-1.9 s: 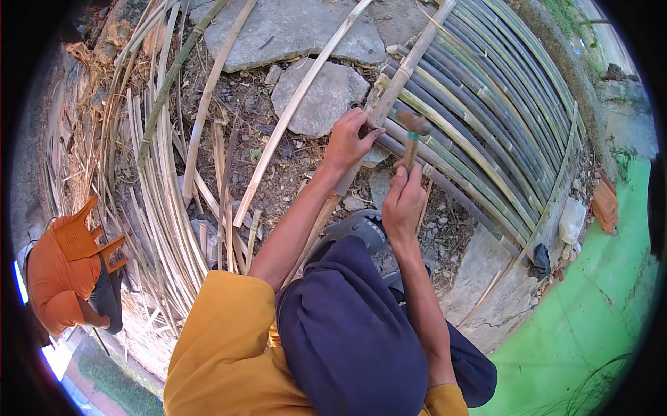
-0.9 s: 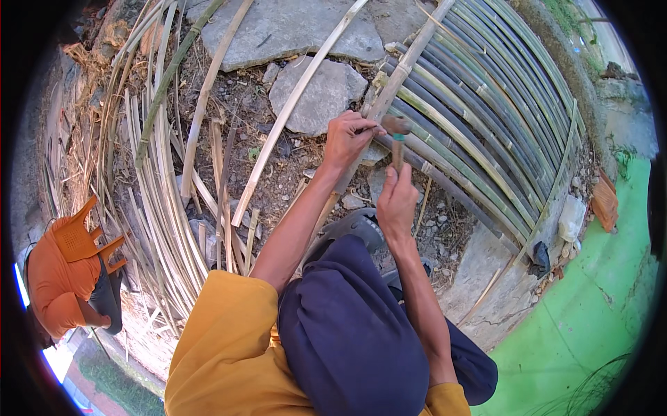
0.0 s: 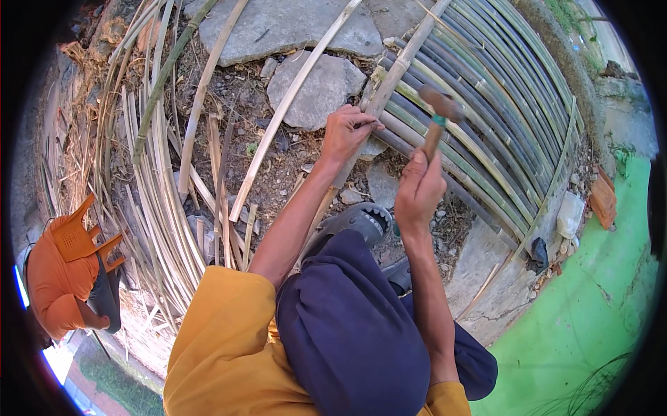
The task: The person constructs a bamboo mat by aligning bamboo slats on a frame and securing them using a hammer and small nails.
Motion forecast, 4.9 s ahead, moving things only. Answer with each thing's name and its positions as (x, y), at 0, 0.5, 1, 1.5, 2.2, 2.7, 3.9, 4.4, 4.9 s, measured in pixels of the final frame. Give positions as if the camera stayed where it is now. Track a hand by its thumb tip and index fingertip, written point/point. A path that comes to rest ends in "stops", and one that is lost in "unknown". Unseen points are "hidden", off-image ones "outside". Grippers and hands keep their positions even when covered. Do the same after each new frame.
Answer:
hammer with teal grip: (434, 137) (407, 150) (402, 142) (435, 139) (412, 144) (411, 145) (419, 144) (395, 184) (447, 213)
left hand: (374, 124)/(378, 118) (380, 127)/(379, 119) (376, 124)/(380, 119) (378, 126)/(378, 120) (381, 129)/(369, 108) (379, 148)/(339, 133) (348, 164)/(339, 142) (353, 162)/(346, 141) (348, 162)/(341, 141)
right hand: (415, 150)/(411, 153) (397, 160)/(394, 161) (394, 156)/(394, 161) (417, 149)/(411, 151) (404, 154)/(400, 163) (405, 155)/(402, 162) (395, 157)/(413, 155) (390, 187)/(398, 190) (397, 191)/(421, 169)

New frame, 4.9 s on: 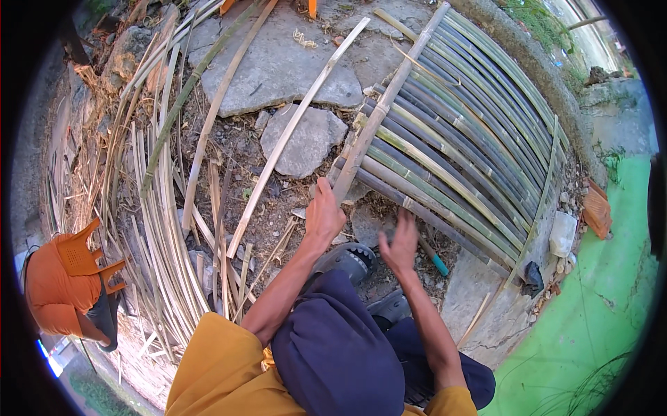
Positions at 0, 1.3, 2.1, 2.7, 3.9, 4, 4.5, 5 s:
hammer with teal grip: (429, 253) (429, 253) (421, 237) (434, 245) (372, 197) (372, 195) (404, 201) (375, 207)
pale angular stone chunk: (355, 190) (332, 186) (340, 174) stops
left hand: (335, 205)/(328, 186) (343, 212)/(331, 189) (350, 196)/(334, 175) (344, 192)/(319, 177) (355, 200)/(326, 169) (352, 201)/(323, 171) (354, 199)/(324, 170) (358, 198)/(327, 168)
right hand: (383, 230)/(405, 208) (360, 197)/(368, 194) (423, 245)/(424, 236) (406, 220)/(414, 216) (376, 210)/(378, 198) (376, 209)/(379, 198) (394, 212)/(394, 203) (376, 214)/(380, 210)

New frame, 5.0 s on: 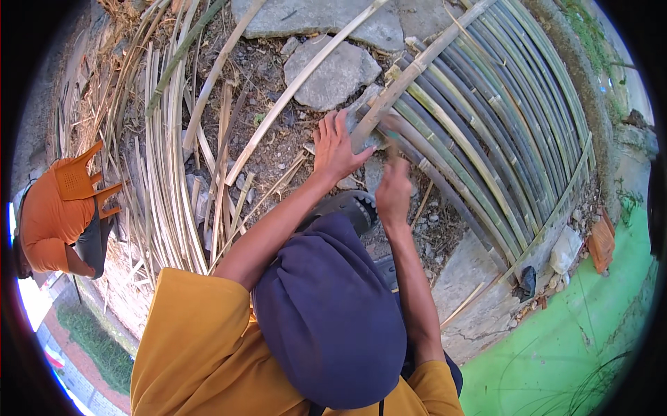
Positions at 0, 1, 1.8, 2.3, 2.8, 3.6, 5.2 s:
hammer with teal grip: (393, 152) (420, 147) (432, 127) (480, 162) (383, 136) (473, 136) (427, 280)
left hand: (373, 144)/(346, 106) (368, 147)/(341, 107) (365, 147)/(339, 107) (371, 148)/(348, 107) (364, 150)/(338, 112) (374, 153)/(374, 111) (298, 111)/(299, 79)
right hand: (390, 163)/(395, 160) (398, 153)/(401, 155) (406, 142)/(408, 145) (438, 146)/(432, 147) (383, 146)/(392, 149) (470, 146)/(477, 154) (426, 288)/(425, 292)

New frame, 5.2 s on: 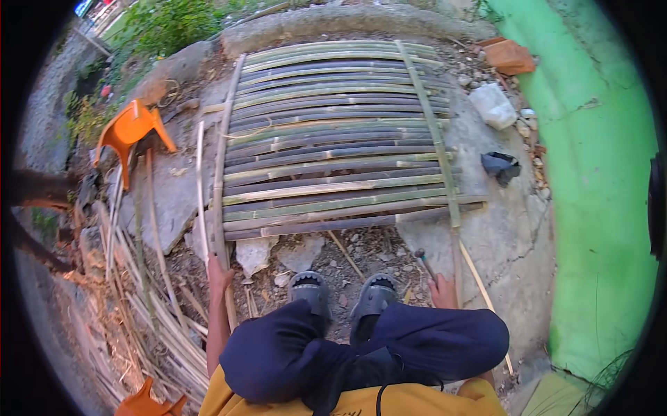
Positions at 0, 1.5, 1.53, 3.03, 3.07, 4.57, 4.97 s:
hammer with teal grip: (428, 270) (422, 294) (422, 294) hidden hidden hidden hidden
left hand: (231, 267)/(213, 250) (230, 257)/(211, 242) (230, 258)/(211, 244) (263, 301)/(257, 299) (261, 304)/(256, 301) (222, 363)/(216, 351) (225, 360)/(219, 345)
right hand: (428, 277)/(434, 280) (454, 267)/(465, 261) (453, 266)/(464, 260) (457, 262)/(457, 257) (457, 261)/(457, 257) (448, 261)/(446, 264) (443, 266)/(439, 263)

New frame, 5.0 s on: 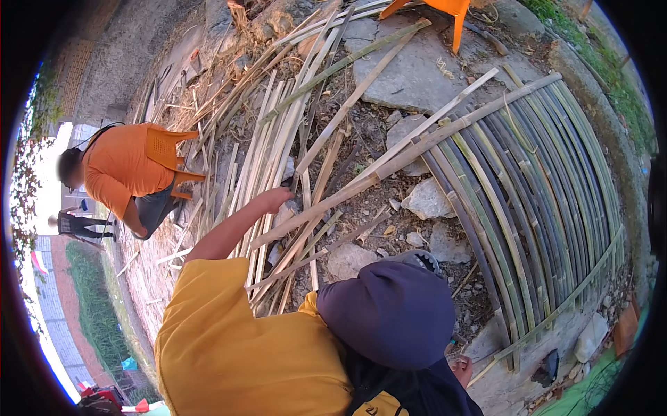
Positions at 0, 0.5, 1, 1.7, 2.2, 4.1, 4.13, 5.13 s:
flat gray stone slab: (286, 214) (293, 218) (299, 196) (329, 179) (540, 342) (491, 348) (493, 347) (482, 357)
bamboo slat panel: (526, 203) (526, 203) (526, 203) (526, 203) (526, 203) (539, 222) (540, 222) (544, 226)
left hand: (280, 206)/(293, 193) (279, 220)/(298, 207) (291, 205)/(285, 185) (300, 151)/(279, 140) (542, 285)/(544, 238) (478, 345)/(486, 324) (475, 343)/(486, 320) (464, 361)/(464, 345)
right hand: (460, 361)/(461, 356) (453, 369)/(455, 365) (456, 365)/(458, 361) (484, 298)/(508, 275) (503, 319)/(512, 292) (439, 383)/(445, 388) (439, 383)/(445, 389) (428, 370)/(439, 374)

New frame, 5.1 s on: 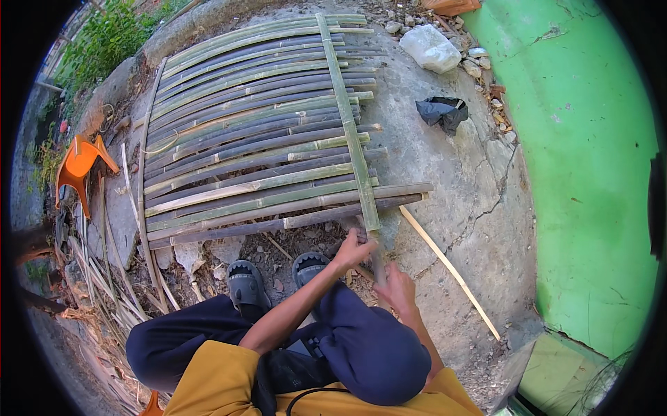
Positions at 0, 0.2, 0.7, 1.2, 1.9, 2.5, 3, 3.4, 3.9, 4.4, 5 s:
hammer with teal grip: (364, 272) (364, 272) (364, 272) (364, 272) (364, 272) (364, 272) (364, 272) (364, 272) (364, 272) (362, 266) (414, 278)
left hand: (376, 241)/(363, 233) (364, 237)/(354, 230) (375, 233)/(363, 229) (361, 232)/(345, 222) (361, 229)/(352, 219) (349, 227)/(348, 224) (339, 214)/(346, 221) (335, 205)/(346, 214) (376, 253)/(377, 240) (396, 281)/(395, 273) (406, 276)/(402, 267)
right hand: (376, 282)/(388, 269) (377, 280)/(388, 265) (396, 248)/(413, 233) (395, 229)/(397, 225) (373, 247)/(383, 240) (355, 178)/(366, 161) (390, 186)/(391, 168) (390, 203)/(388, 174) (420, 205)/(426, 193) (401, 258)/(400, 253) (438, 284)/(443, 276)

